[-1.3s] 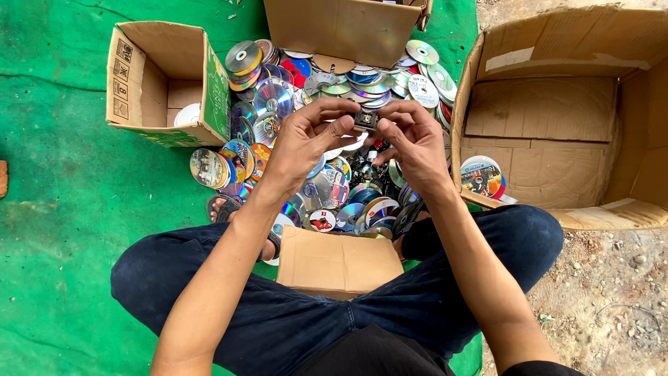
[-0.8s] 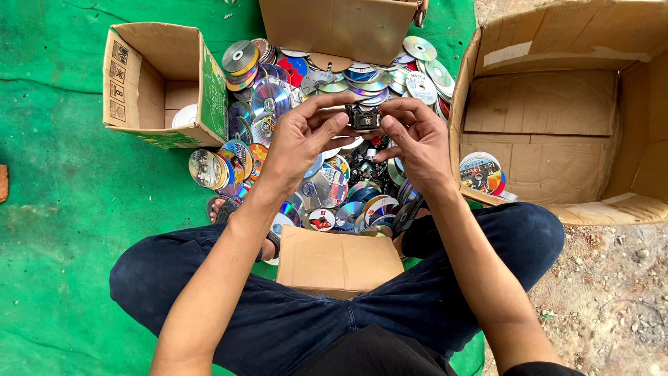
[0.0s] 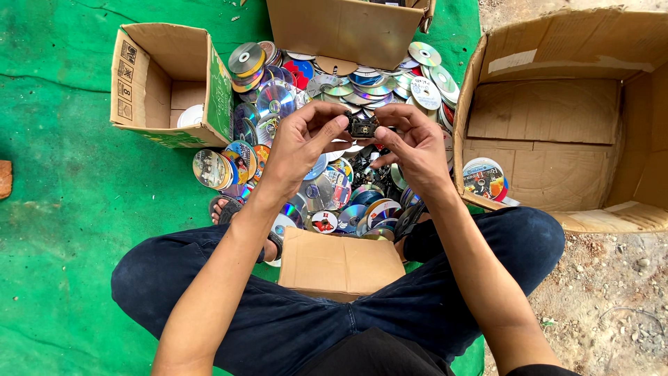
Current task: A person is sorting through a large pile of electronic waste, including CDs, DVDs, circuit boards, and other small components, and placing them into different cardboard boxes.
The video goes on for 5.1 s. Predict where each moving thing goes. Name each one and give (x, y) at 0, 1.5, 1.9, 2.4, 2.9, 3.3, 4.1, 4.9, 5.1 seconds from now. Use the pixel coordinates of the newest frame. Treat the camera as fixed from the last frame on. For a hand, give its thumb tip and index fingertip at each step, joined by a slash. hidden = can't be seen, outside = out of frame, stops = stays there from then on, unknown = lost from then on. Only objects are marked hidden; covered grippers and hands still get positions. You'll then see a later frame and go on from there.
small black optical pickup unit: (362, 127) (184, 104) (205, 121) stops
left hand: (347, 118)/(350, 111) (292, 184)/(293, 168) (239, 173)/(236, 160) (253, 164)/(255, 147) (310, 163)/(306, 147) (311, 160)/(305, 147) (354, 126)/(356, 122) (353, 112)/(359, 104) (354, 115)/(356, 98)
right hand: (380, 129)/(380, 110) (181, 89)/(180, 87) (204, 100)/(197, 106) (293, 126)/(290, 123) (363, 168)/(362, 157) (353, 167)/(354, 162) (385, 124)/(383, 116) (388, 122)/(388, 105) (386, 125)/(386, 105)

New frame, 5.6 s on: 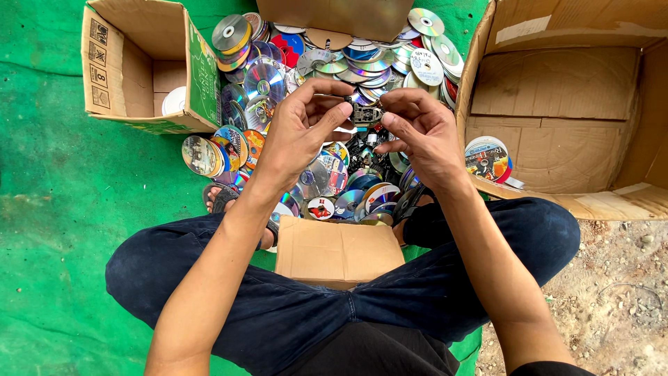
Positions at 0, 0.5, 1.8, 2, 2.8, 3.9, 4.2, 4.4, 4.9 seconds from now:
small gray metal optical pickup unit: (365, 114) (362, 116) (183, 101) (183, 101) hidden hidden hidden hidden hidden
black power adapter with cord: hidden hidden hidden hidden hidden (353, 141) (374, 141) (377, 131) (409, 124)
left hand: (352, 104)/(352, 89) (340, 107)/(342, 94) (233, 90)/(266, 89) (239, 82)/(267, 87) (303, 54)/(300, 54) (301, 65)/(300, 65) (298, 63)/(295, 64) (312, 74)/(310, 73) (379, 145)/(384, 124)
right hand: (386, 115)/(385, 94) (378, 119)/(375, 97) (164, 63)/(165, 67) (227, 67)/(223, 67) (352, 149)/(355, 142) (342, 143)/(353, 134) (368, 140)/(376, 130) (378, 135)/(384, 119) (430, 114)/(432, 81)

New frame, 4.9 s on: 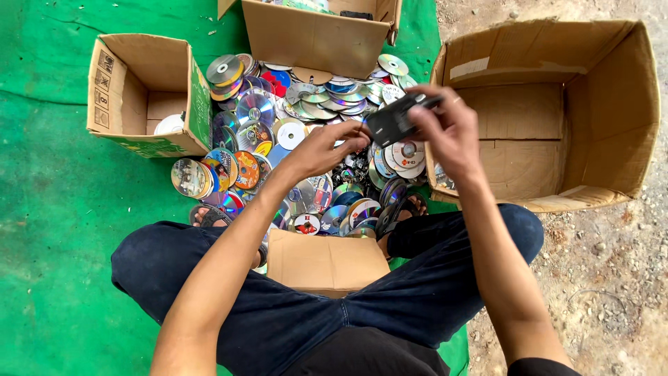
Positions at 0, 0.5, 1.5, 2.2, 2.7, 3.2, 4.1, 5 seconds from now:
black power adapter with cord: (395, 121) (373, 112) (377, 96) (357, 88) (365, 125) (302, 87) (354, 103) (361, 114)
left hand: (370, 142)/(373, 128) (348, 82)/(352, 79) (349, 92)/(360, 93) (338, 84)/(346, 90) (341, 100)/(357, 104) (289, 88)/(286, 88) (368, 119)/(345, 85) (361, 130)/(353, 92)
right hand: (411, 111)/(410, 87) (394, 109)/(395, 92) (332, 153)/(324, 161) (345, 168)/(326, 175) (377, 131)/(372, 133) (380, 99)/(369, 100) (364, 126)/(361, 131) (357, 138)/(362, 119)

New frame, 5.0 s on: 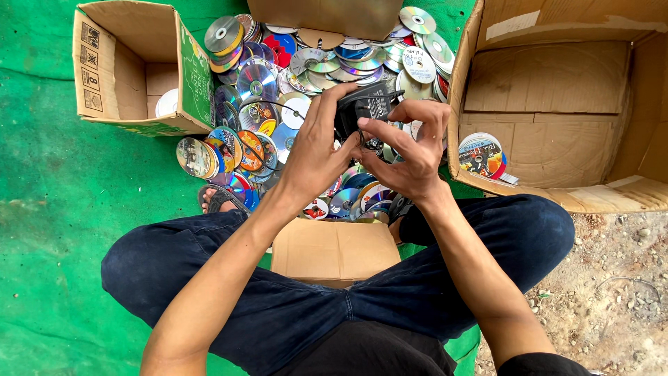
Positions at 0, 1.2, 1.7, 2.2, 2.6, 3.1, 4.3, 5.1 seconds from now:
black power adapter with cord: (363, 110) (363, 117) (365, 108) (368, 129) (368, 107) (356, 113) (359, 118) (417, 71)
left hand: (365, 128)/(354, 80) (379, 133)/(357, 94) (366, 131)/(361, 89) (366, 145)/(358, 92) (356, 103)/(350, 79) (341, 104)/(333, 82) (360, 103)/(353, 77) (341, 143)/(336, 140)
right hand: (359, 139)/(363, 120) (383, 118)/(396, 113) (393, 116)/(387, 77) (368, 154)/(367, 97) (363, 128)/(368, 95) (347, 139)/(360, 107) (346, 156)/(353, 117) (396, 98)/(414, 78)

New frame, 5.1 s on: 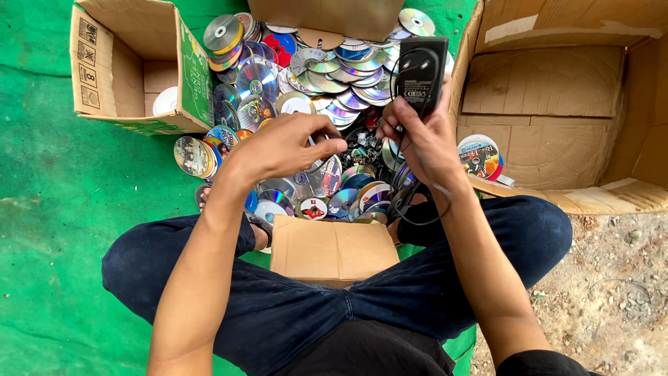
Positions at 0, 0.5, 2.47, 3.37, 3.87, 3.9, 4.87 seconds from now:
black power adapter with cord: (420, 75) (426, 92) hidden hidden outside stops
small black component with circuit board: hidden hidden hidden hidden (359, 123) (358, 122) (349, 96)
left hand: (343, 145)/(338, 143) (392, 137)/(385, 125) (299, 70)/(269, 40) (295, 145)/(282, 119) (337, 107)/(342, 96) (339, 105)/(345, 96) (327, 93)/(333, 75)

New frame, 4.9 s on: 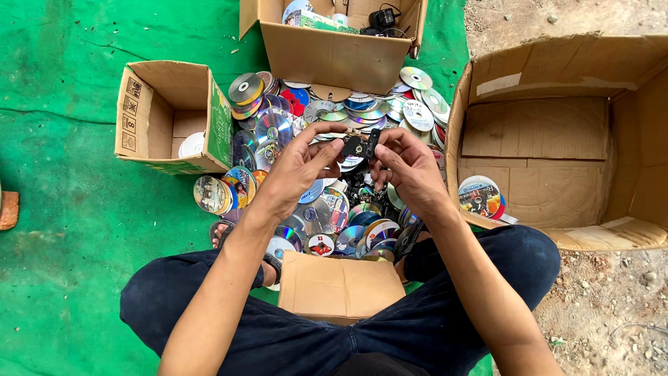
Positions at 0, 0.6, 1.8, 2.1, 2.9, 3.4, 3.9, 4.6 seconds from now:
small black component with circuit board: (360, 145) (360, 144) (359, 148) (358, 149) (300, 143) (179, 142) (167, 136) hidden
left hand: (341, 142)/(346, 127) (346, 144)/(347, 116) (347, 146)/(346, 122) (346, 146)/(346, 125) (228, 119)/(226, 102) (273, 158)/(278, 135) (252, 128)/(250, 109) (267, 113)/(266, 100)
right hand: (378, 149)/(376, 144) (381, 149)/(379, 139) (373, 161)/(375, 140) (373, 159)/(375, 138) (316, 139)/(319, 133) (182, 134)/(179, 133) (213, 131)/(209, 131) (365, 191)/(362, 187)

